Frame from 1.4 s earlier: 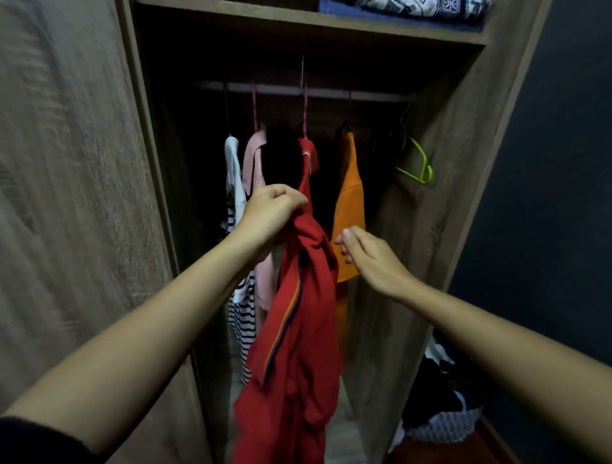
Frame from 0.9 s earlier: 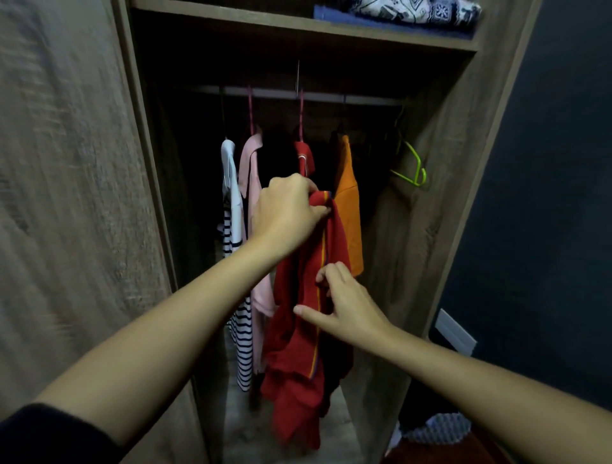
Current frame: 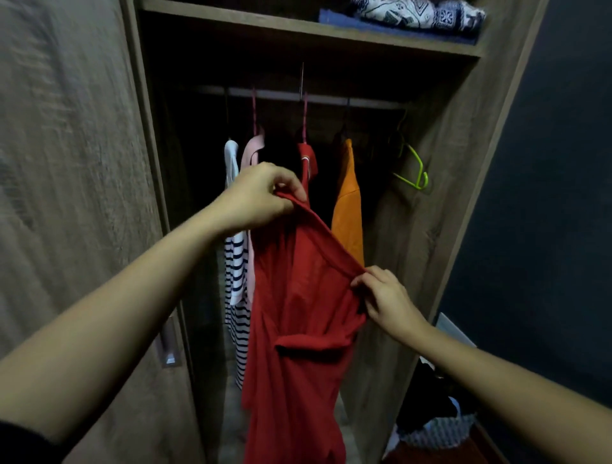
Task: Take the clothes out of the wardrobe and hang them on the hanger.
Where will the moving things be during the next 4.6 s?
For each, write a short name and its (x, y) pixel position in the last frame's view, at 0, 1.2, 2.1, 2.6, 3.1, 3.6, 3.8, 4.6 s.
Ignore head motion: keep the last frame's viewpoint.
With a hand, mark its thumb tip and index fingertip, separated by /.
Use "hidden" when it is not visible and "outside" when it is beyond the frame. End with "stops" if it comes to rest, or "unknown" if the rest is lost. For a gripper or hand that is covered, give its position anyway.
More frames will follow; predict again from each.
red polo shirt with yellow trim: (301, 335) (372, 314) (433, 270) (436, 274) (411, 299) (402, 321) (400, 343) (450, 393)
lime green plastic hanger: (413, 168) (413, 168) (417, 169) (416, 152) (354, 219) (326, 241) (350, 249) (379, 251)
left hand: (287, 209)/(308, 202) (297, 224)/(320, 220) (422, 149)/(422, 158) (424, 134)/(420, 129) (328, 210)/(328, 217) (271, 231)/(287, 225) (294, 250)/(309, 237) (340, 332)/(342, 295)
right hand: (371, 308)/(353, 289) (456, 206)/(418, 202) (436, 204)/(432, 196) (437, 205)/(432, 196) (428, 217)/(418, 196) (416, 237)/(398, 204) (370, 237)/(354, 209) (395, 198)/(405, 211)

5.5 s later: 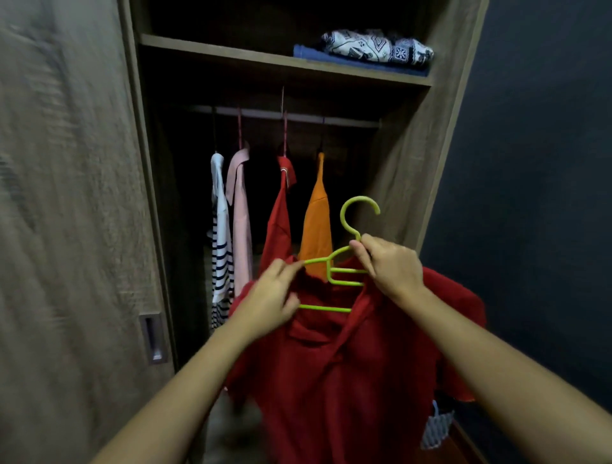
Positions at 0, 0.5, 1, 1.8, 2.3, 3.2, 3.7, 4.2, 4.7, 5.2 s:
red polo shirt with yellow trim: (356, 373) (334, 375) (288, 372) (289, 361) (292, 351) (361, 274) (370, 227) (351, 225) (359, 232) (359, 232)
lime green plastic hanger: (346, 273) (326, 272) (306, 264) (300, 249) (310, 240) (382, 173) (366, 143) (355, 146) (360, 143) hidden
left hand: (298, 295)/(300, 263) (288, 269)/(287, 258) (256, 256)/(259, 251) (218, 250)/(230, 237) (230, 241)/(236, 241) (336, 184)/(323, 192) (329, 172)/(326, 165) (324, 165)/(321, 157) (318, 163)/(309, 152) (246, 256)/(241, 237)
right hand: (355, 243)/(367, 252) (337, 244)/(347, 250) (360, 263)/(351, 264) (365, 245)/(354, 238) (365, 240)/(362, 222) (358, 187)/(362, 190) (364, 166)/(359, 159) (351, 163)/(350, 162) (350, 182)/(360, 158) (233, 321)/(241, 298)

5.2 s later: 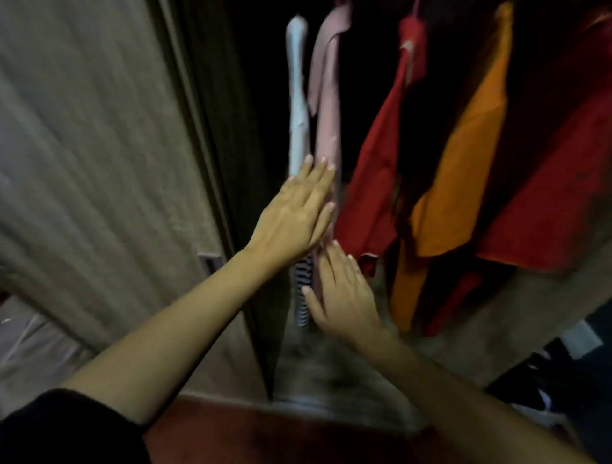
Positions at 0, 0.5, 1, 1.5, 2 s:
wooden sliding wardrobe door: (105, 172) (63, 236) (62, 239) (163, 233) (331, 235)
left hand: (323, 207)/(319, 174) (181, 243)/(181, 211) (180, 235)/(186, 204) (274, 246)/(292, 219) (421, 263)/(453, 235)
right hand: (298, 293)/(312, 259) (195, 352)/(212, 318) (227, 326)/(211, 302) (307, 337)/(289, 307) (429, 361)/(412, 323)

